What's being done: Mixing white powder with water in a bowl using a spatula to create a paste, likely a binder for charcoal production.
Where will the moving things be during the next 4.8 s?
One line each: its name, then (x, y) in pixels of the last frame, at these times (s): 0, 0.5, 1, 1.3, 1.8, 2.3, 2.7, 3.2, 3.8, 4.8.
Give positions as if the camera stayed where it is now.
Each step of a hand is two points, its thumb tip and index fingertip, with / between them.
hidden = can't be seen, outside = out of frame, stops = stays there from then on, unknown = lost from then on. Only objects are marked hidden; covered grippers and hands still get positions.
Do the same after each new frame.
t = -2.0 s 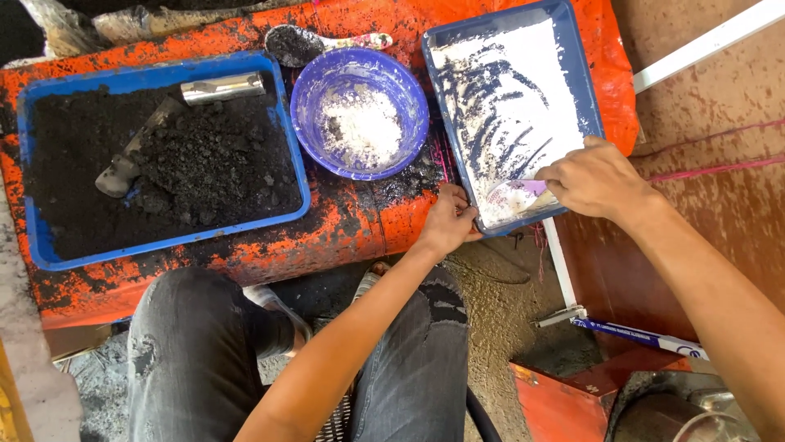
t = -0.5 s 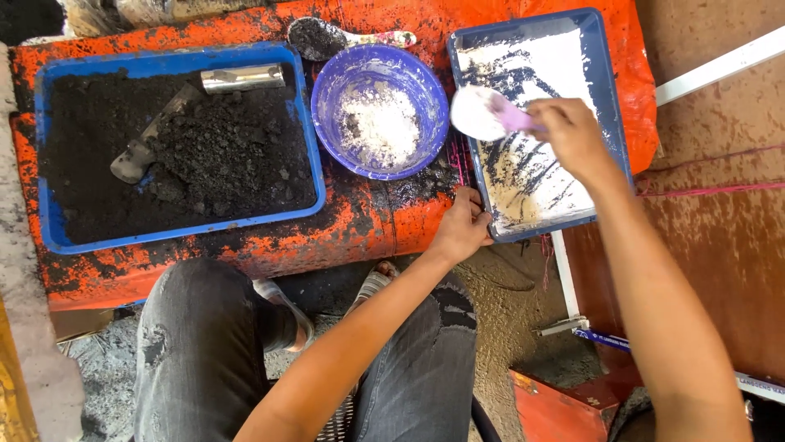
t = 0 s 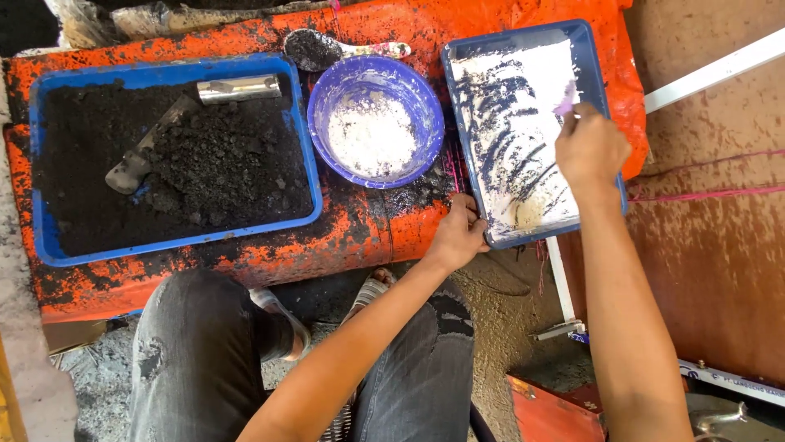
small purple plastic scoop: (568, 98) (523, 75) (477, 91) (467, 100) (518, 195) (534, 186) (581, 191) (587, 189) (566, 213) (539, 212)
right hand: (569, 119)/(569, 118) (522, 100)/(520, 98) (483, 113)/(482, 105) (488, 118)/(479, 108) (550, 205)/(533, 197) (568, 206)/(548, 187) (613, 217)/(585, 191) (619, 213)/(601, 199) (599, 225)/(586, 212) (579, 214)/(552, 205)

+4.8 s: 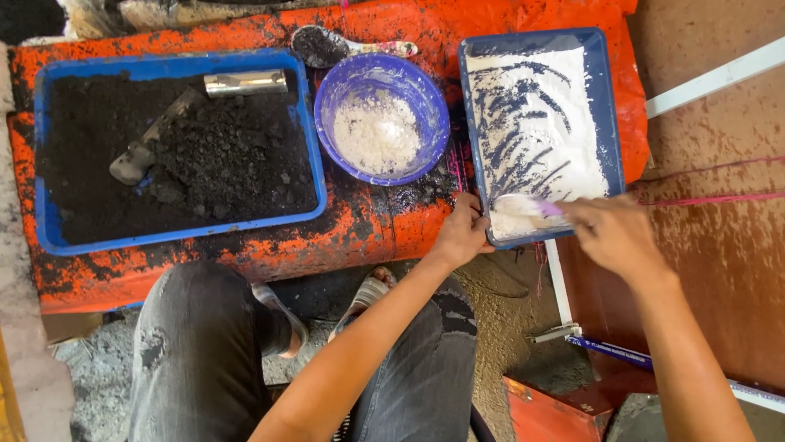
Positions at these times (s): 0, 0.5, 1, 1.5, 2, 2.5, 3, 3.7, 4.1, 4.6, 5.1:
small purple plastic scoop: (540, 209) (578, 206) (566, 205) (533, 208) (524, 206) (525, 213) (516, 152) (404, 137) (402, 116) (395, 112) (391, 122)
left hand: (486, 220)/(482, 206) (484, 218)/(480, 208) (483, 218)/(480, 206) (485, 219)/(481, 207) (483, 216)/(479, 205) (483, 216)/(479, 204) (436, 235)/(449, 225) (348, 220)/(358, 216) (346, 214)/(353, 206) (348, 213)/(354, 205) (348, 186)/(342, 172)
right hand: (579, 211)/(553, 202) (614, 204)/(597, 201) (598, 203)/(588, 198) (560, 207)/(553, 203) (545, 203)/(538, 202) (541, 204)/(535, 205) (540, 149)/(531, 149) (421, 144)/(417, 133) (412, 136)/(407, 133) (402, 131)/(399, 127) (403, 133)/(398, 130)

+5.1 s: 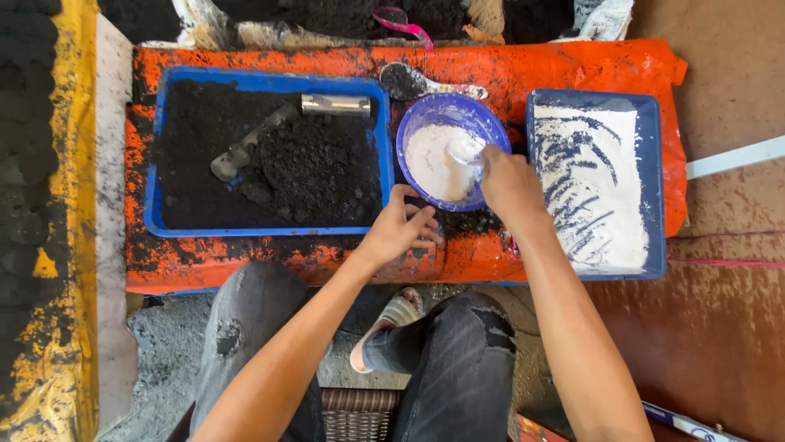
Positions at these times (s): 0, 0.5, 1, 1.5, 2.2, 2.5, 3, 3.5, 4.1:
small purple plastic scoop: (475, 156) (472, 162) (476, 141) (449, 184) (466, 162) (470, 141) (474, 143) (550, 147) (576, 204)
left hand: (431, 207)/(422, 194) (427, 197)/(420, 188) (429, 191)/(426, 189) (426, 192)/(424, 188) (425, 194)/(423, 191) (424, 193)/(421, 187) (425, 193)/(421, 188) (426, 192)/(420, 186) (432, 196)/(429, 198)
right hand: (486, 168)/(478, 164) (483, 181)/(473, 179) (480, 153)/(483, 155) (467, 191)/(458, 182) (476, 171)/(471, 168) (480, 164)/(476, 159) (481, 169)/(478, 165) (555, 164)/(555, 155) (577, 236)/(589, 222)

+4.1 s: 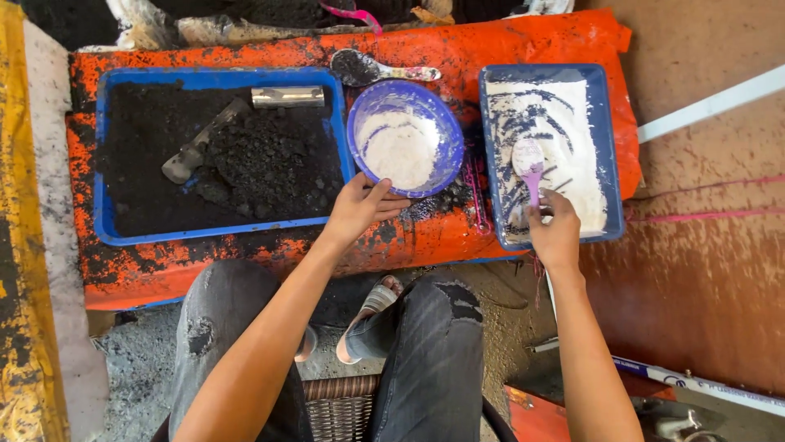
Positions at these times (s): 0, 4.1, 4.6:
round purple plastic bowl: (405, 138) (404, 165) (404, 164)
steel kettle with black handle: (678, 432) (613, 278) (598, 257)
left hand: (388, 180)/(386, 183) (375, 199)/(349, 166) (375, 200)/(349, 166)
right hand: (535, 207)/(545, 192) (748, 239)/(766, 248) (677, 193)/(680, 197)

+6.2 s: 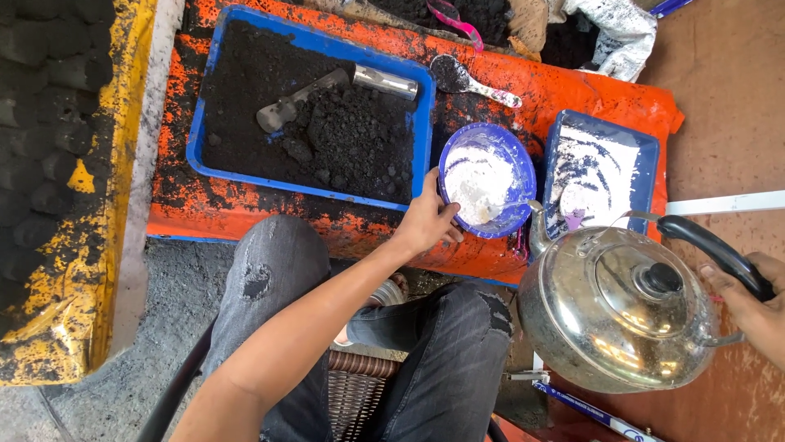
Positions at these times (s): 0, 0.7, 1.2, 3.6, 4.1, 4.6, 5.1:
small purple plastic scoop: (574, 215) (574, 215) (574, 215) (574, 215) (574, 215) (573, 217) (592, 198)
round purple plastic bowl: (487, 179) (487, 180) (489, 181) (505, 186) (501, 185) (480, 156) (447, 162)
steel kettle with black handle: (618, 309) (616, 312) (620, 328) outside outside hidden hidden
left hand: (458, 206)/(437, 167) (457, 206)/(435, 167) (460, 206)/(439, 168) (455, 207)/(446, 173) (461, 195)/(447, 191) (427, 184)/(417, 179) (400, 190)/(391, 186)
right hand: (702, 266)/(720, 285) (701, 271)/(721, 291) (725, 305)/(747, 346) unknown

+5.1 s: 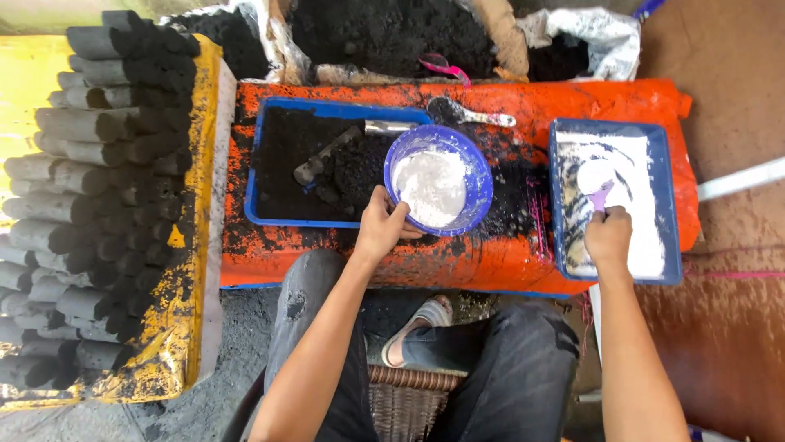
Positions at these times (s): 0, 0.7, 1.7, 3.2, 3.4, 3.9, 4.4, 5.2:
small purple plastic scoop: (597, 194) (443, 164) (425, 156) (424, 185) (411, 200) (393, 190) (386, 183) (386, 174)
round purple plastic bowl: (438, 179) (395, 169) stops
left hand: (404, 209)/(398, 208) (354, 184)/(347, 180) (353, 165)/(350, 168) (349, 162)/(348, 169) (349, 162)/(349, 171) (350, 164)/(347, 170) (351, 166)/(343, 168) (353, 161)/(345, 163)
right hand: (595, 218)/(598, 218) (448, 181)/(450, 178) (437, 182)/(427, 168) (439, 201)/(433, 196) (427, 213)/(423, 217) (400, 199)/(395, 198) (411, 203)/(398, 189) (404, 200)/(395, 185)

